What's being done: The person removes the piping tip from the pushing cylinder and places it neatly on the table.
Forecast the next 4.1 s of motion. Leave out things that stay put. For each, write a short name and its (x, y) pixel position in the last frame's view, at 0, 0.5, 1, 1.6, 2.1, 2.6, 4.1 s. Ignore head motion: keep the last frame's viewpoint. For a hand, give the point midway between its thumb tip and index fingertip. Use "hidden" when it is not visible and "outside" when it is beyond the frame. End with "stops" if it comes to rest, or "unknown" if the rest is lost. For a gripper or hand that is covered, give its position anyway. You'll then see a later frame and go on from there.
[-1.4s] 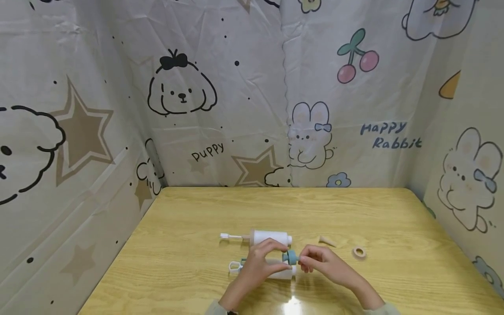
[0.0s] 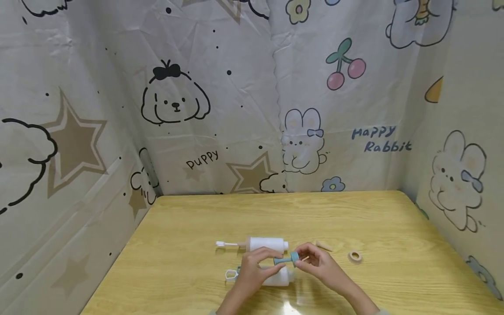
teal piping tip: (282, 260) (284, 260) (299, 263) (317, 267) (327, 269) (331, 272) (333, 283)
teal coupler ring: (295, 257) (306, 259) (326, 265) (350, 270) (366, 274) (368, 280) (371, 283)
left hand: (283, 258) (284, 259) (297, 260) (315, 265) (326, 267) (329, 268) (329, 280)
right hand: (294, 255) (303, 257) (323, 262) (345, 268) (360, 272) (362, 278) (363, 280)

